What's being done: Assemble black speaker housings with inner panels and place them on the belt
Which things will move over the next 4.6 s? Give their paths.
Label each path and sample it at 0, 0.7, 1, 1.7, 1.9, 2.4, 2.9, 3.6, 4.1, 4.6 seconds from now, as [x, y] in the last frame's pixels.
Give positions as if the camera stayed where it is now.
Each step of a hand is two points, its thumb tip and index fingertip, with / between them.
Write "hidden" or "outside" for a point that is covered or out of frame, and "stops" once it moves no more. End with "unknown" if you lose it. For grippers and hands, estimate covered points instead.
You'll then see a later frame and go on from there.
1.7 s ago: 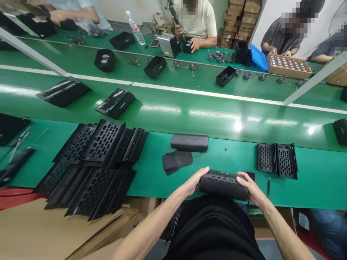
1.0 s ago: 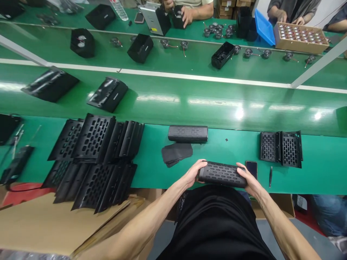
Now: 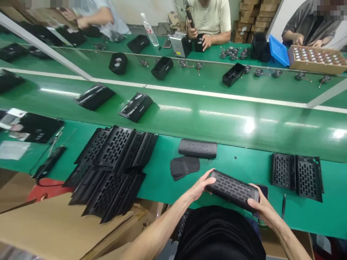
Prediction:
black speaker housing with perforated grille: [233, 191] [264, 127] [259, 135] stops
black perforated grille panel: [283, 171] [283, 171] [283, 171] [243, 177] [229, 181] [227, 186] [235, 189] [226, 188] [225, 191] [224, 191]
black mesh liner sheet: [185, 166] [185, 166] [185, 166] [185, 166] [188, 168] [221, 181] [232, 192] [226, 190] [225, 193] [224, 193]
left hand: [215, 179]/[215, 170] [199, 171]/[198, 174] [191, 170]/[190, 172] [190, 168]/[192, 171] [198, 175]/[199, 179] [206, 176]/[209, 175] [225, 176]/[228, 170] [215, 184]/[216, 176] [210, 180]/[212, 179] [208, 186]/[211, 177]
right hand: [249, 199]/[248, 185] [257, 135]/[263, 137] unknown

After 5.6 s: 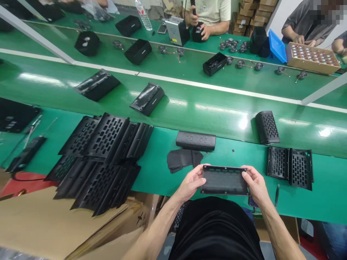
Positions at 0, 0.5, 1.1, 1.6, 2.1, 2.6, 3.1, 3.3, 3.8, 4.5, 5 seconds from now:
black perforated grille panel: [224, 181] [226, 180] [228, 180] [229, 179] [228, 178] [226, 178] [220, 174] [218, 174] [212, 173] [206, 171] [204, 169]
black mesh liner sheet: [224, 181] [226, 181] [228, 180] [229, 179] [228, 178] [226, 177] [220, 174] [217, 174] [211, 173] [204, 171] [202, 169]
left hand: [207, 179]/[210, 166] [207, 180]/[210, 165] [208, 181]/[211, 165] [209, 182]/[212, 164] [209, 183]/[211, 164] [207, 184]/[209, 164] [201, 179]/[203, 162] [198, 181]/[200, 163] [191, 182]/[194, 164] [188, 185]/[187, 163] [185, 179]/[186, 162]
right hand: [242, 171]/[241, 168] [243, 170]/[241, 169] [248, 168]/[245, 165] [248, 166]/[246, 164] [248, 166]/[246, 163] [246, 164]/[244, 162] [237, 159]/[237, 159] [233, 158]/[233, 158] [228, 155]/[228, 155] [221, 151]/[221, 152] [217, 151]/[219, 151]

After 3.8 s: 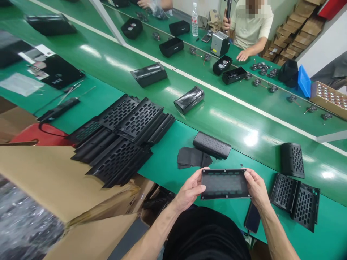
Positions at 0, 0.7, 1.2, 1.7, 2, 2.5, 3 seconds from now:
black perforated grille panel: [225, 183] [220, 179] [218, 177] [216, 177] [216, 178] stops
black mesh liner sheet: [225, 183] [220, 179] [218, 177] [216, 177] [216, 178] stops
left hand: [206, 186]/[209, 169] [202, 188]/[203, 166] [200, 181]/[201, 165] [198, 184]/[199, 165] [196, 184]/[198, 166] [187, 170]/[198, 166] [191, 155]/[203, 168]
right hand: [245, 171]/[241, 170] [239, 165]/[235, 165] [235, 163]/[233, 164] [234, 163]/[231, 163] [234, 163]/[231, 163] [233, 160]/[231, 162] [227, 158]/[227, 164]

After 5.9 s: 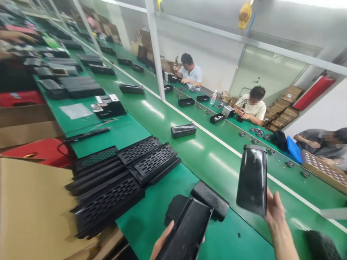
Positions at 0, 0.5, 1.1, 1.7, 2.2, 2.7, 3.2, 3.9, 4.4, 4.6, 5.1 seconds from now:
glossy black speaker body with logo: [253, 181] outside outside outside outside outside outside outside outside outside outside
right hand: [266, 188]/[250, 182] outside/[285, 244] outside/[278, 227] outside/[276, 220] outside outside unknown

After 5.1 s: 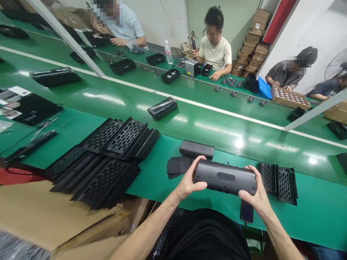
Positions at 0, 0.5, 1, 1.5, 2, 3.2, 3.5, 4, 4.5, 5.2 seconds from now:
black perforated grille panel: [224, 188] [220, 189] [219, 190] [220, 188] [222, 185] [226, 180] [226, 179] [228, 177] [230, 172] [249, 137]
glossy black speaker body with logo: [225, 178] [220, 189] [219, 191] [220, 189] [222, 186] [226, 181] [226, 180] [227, 178] [230, 173] [248, 138]
left hand: [206, 184]/[205, 157] [205, 170]/[208, 175] [204, 177]/[204, 175] [204, 181]/[203, 175] [204, 184]/[202, 172] [207, 183]/[203, 174] [208, 181]/[203, 174] [209, 181]/[206, 170] [209, 174]/[204, 163] [201, 181]/[199, 184]
right hand: [239, 190]/[248, 167] [237, 185]/[237, 178] [234, 189]/[234, 185] [234, 189]/[233, 189] [236, 190]/[234, 188] [237, 185]/[234, 191] [237, 184]/[234, 191] [235, 200]/[235, 188] [236, 193]/[239, 183] [256, 156]/[259, 158]

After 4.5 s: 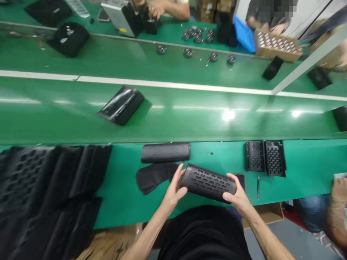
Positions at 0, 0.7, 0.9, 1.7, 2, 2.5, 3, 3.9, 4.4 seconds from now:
black perforated grille panel: [208, 183] [229, 122] stops
glossy black speaker body with logo: [208, 183] [228, 123] stops
black perforated grille panel: [255, 156] [255, 156] [255, 156] [224, 173] [210, 181] [206, 179] stops
black mesh liner sheet: [157, 175] [157, 175] [157, 175] [157, 173] [154, 175] [181, 193] [200, 186] [206, 188] [208, 181]
left hand: [185, 184]/[181, 164] [182, 187]/[184, 184] [179, 185]/[181, 183] [176, 171]/[174, 174] [169, 177]/[169, 181] [173, 191]/[178, 184] [189, 181]/[184, 175] [189, 188]/[193, 189] [189, 184]/[196, 186]
right hand: [223, 193]/[227, 174] [244, 137]/[247, 138] [261, 151]/[263, 153] unknown

